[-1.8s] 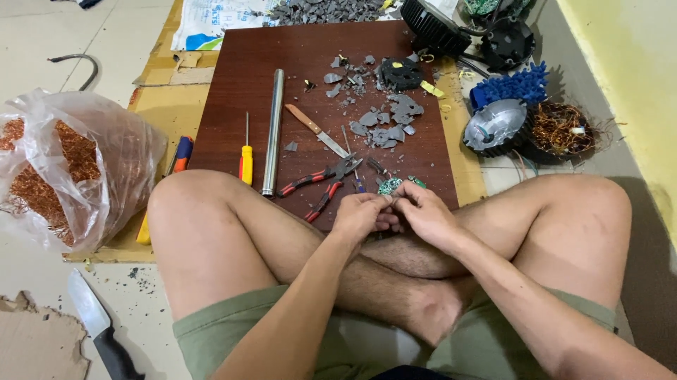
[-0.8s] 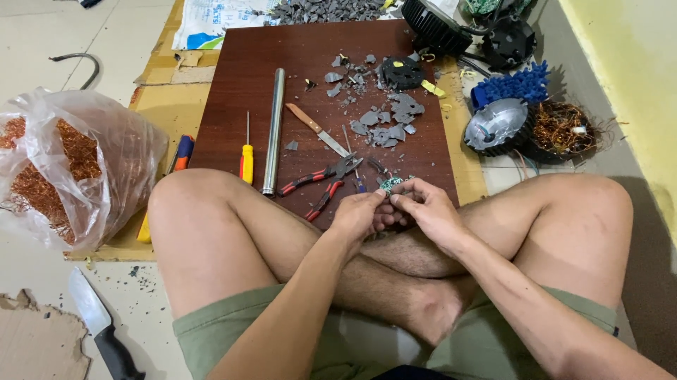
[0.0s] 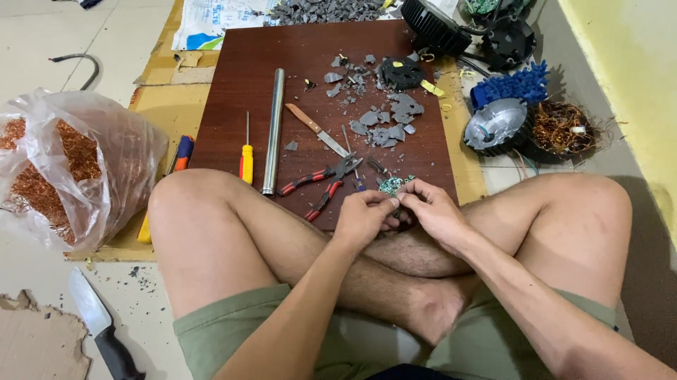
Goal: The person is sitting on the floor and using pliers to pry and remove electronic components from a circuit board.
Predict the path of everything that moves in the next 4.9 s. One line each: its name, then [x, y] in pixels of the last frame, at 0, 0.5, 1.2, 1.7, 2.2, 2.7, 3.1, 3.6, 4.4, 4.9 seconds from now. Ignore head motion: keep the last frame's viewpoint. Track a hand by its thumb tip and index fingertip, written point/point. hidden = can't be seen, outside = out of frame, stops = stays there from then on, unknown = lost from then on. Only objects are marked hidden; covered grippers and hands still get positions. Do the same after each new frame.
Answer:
left hand: [394, 204]/[391, 203] [390, 195]/[391, 197] [388, 198]/[391, 202] [391, 205]/[391, 203] [381, 198]/[384, 205] [387, 199]/[391, 203] [387, 198]/[390, 201] [385, 196]/[388, 201] [394, 206]/[394, 207] [388, 202]/[388, 203]
right hand: [399, 196]/[394, 198] [397, 193]/[393, 198] [395, 203]/[391, 197] [396, 207]/[395, 202] [393, 218]/[396, 212] [404, 197]/[403, 195] [448, 157]/[450, 159] [390, 205]/[395, 198] [405, 202]/[400, 207] [413, 194]/[408, 193]

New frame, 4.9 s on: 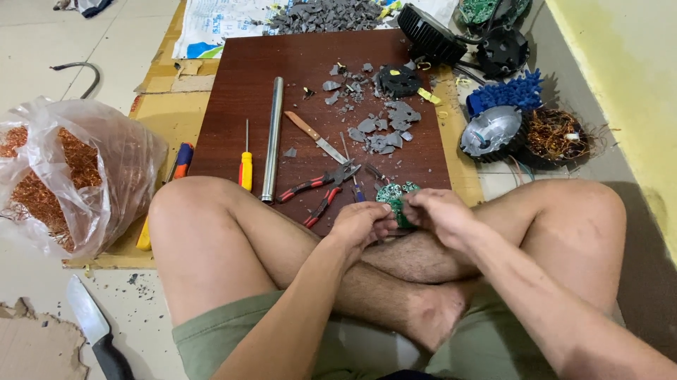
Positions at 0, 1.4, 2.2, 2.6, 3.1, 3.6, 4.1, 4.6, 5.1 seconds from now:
round green circuit board: [397, 202] [393, 175] [398, 181] stops
left hand: [386, 207]/[386, 207] [369, 250]/[372, 248] [380, 217]/[381, 214] [379, 216]/[379, 213] [380, 214]/[381, 214] [383, 223]/[384, 218] [381, 231]/[378, 225] [387, 222]/[388, 217] [383, 213]/[383, 219]
right hand: [410, 199]/[406, 198] [428, 237]/[408, 170] [384, 204]/[383, 212] [387, 210]/[390, 219] [388, 208]/[389, 224] [385, 209]/[387, 226] [392, 213]/[392, 223] [387, 216]/[391, 226] [393, 214]/[393, 223]

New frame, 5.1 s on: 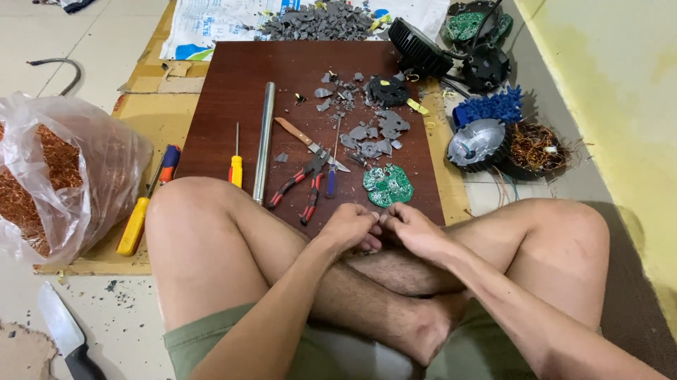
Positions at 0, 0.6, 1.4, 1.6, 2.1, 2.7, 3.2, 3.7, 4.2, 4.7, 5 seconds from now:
red and black pliers: [309, 174] [309, 174] [309, 174] [309, 174] [309, 174] [315, 170] [332, 162] [373, 191] [373, 194] stops
tiny electronic component: [380, 218] [385, 213] [382, 214] [381, 214] [383, 214] [401, 198] [414, 193] stops
left hand: [374, 215]/[373, 221] [381, 220]/[384, 210] [380, 216]/[380, 220] [379, 214]/[380, 220] [375, 214]/[374, 218] [306, 185]/[295, 178] [332, 181]/[310, 174] [347, 210]/[354, 175] [347, 209]/[355, 185] [350, 213]/[353, 193] [348, 212]/[351, 198]
right hand: [384, 216]/[383, 225] [385, 209]/[389, 222] [382, 216]/[383, 222] [383, 214]/[384, 222] [386, 212]/[384, 215] [404, 196]/[403, 199] [415, 191]/[410, 192] [418, 189]/[413, 191] [410, 196]/[406, 197] stops

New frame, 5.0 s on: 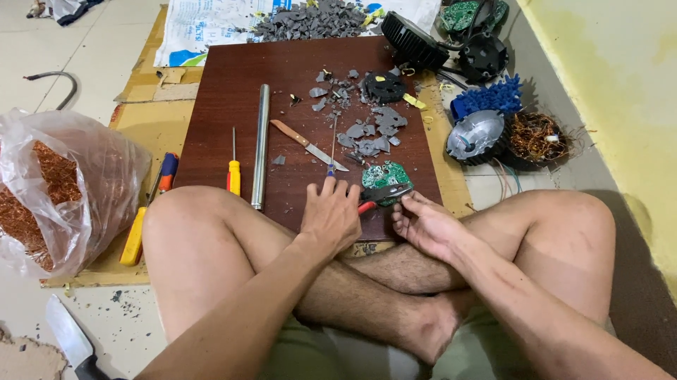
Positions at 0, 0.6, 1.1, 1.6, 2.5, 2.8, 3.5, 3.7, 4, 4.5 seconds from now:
red and black pliers: [372, 197] [373, 199] [372, 199] [376, 203] [372, 198] [369, 177] [384, 186] [383, 187] [370, 189] [375, 202]
left hand: [345, 214]/[348, 199] [350, 218]/[351, 204] [353, 221]/[352, 208] [350, 226]/[354, 214] [358, 222]/[357, 208] [381, 203]/[358, 197] [383, 216]/[373, 212] [381, 216]/[371, 208] [357, 208]/[351, 200] [360, 225]/[360, 210]
right hand: [404, 195]/[404, 196] [404, 194]/[405, 196] [411, 191]/[410, 191] [409, 192]/[408, 192] [405, 196]/[403, 190] [358, 239]/[350, 220] [346, 229]/[338, 223] [346, 232]/[346, 229] [411, 179]/[399, 186] [408, 192]/[405, 193]

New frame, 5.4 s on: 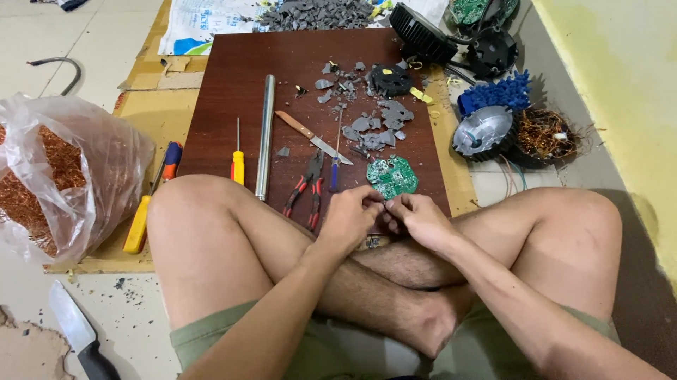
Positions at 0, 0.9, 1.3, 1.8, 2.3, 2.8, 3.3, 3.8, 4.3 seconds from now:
tiny electronic component: [384, 205] [379, 214] [378, 219] [383, 213] hidden hidden hidden hidden hidden
left hand: [378, 208]/[383, 202] [374, 217]/[369, 216] [371, 218]/[371, 217] [381, 217]/[380, 211] [370, 207]/[369, 204] [364, 207]/[370, 206] [384, 240]/[375, 236] [383, 242]/[372, 237] [369, 215]/[370, 207]
right hand: [389, 202]/[388, 217] [387, 212]/[388, 219] [382, 221]/[384, 223] [386, 214]/[387, 225] [394, 199]/[395, 206] [554, 100]/[554, 93] [422, 214]/[437, 204] [448, 202]/[427, 197] [429, 204]/[429, 201]

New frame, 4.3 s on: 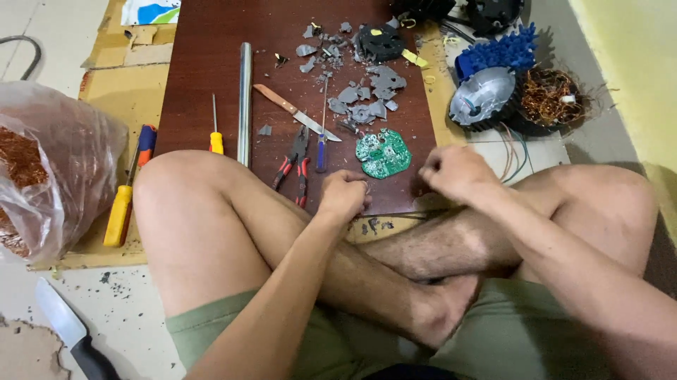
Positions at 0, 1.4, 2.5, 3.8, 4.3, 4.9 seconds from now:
left hand: [363, 190]/[364, 182] [380, 190]/[378, 188] [379, 188]/[380, 199] [387, 193]/[385, 182] [385, 194]/[384, 181] [378, 201]/[379, 187]
right hand: [425, 176]/[425, 173] [387, 194]/[391, 191] [388, 192]/[389, 194] [391, 185]/[390, 189] [391, 183]/[391, 188] [383, 190]/[376, 188]

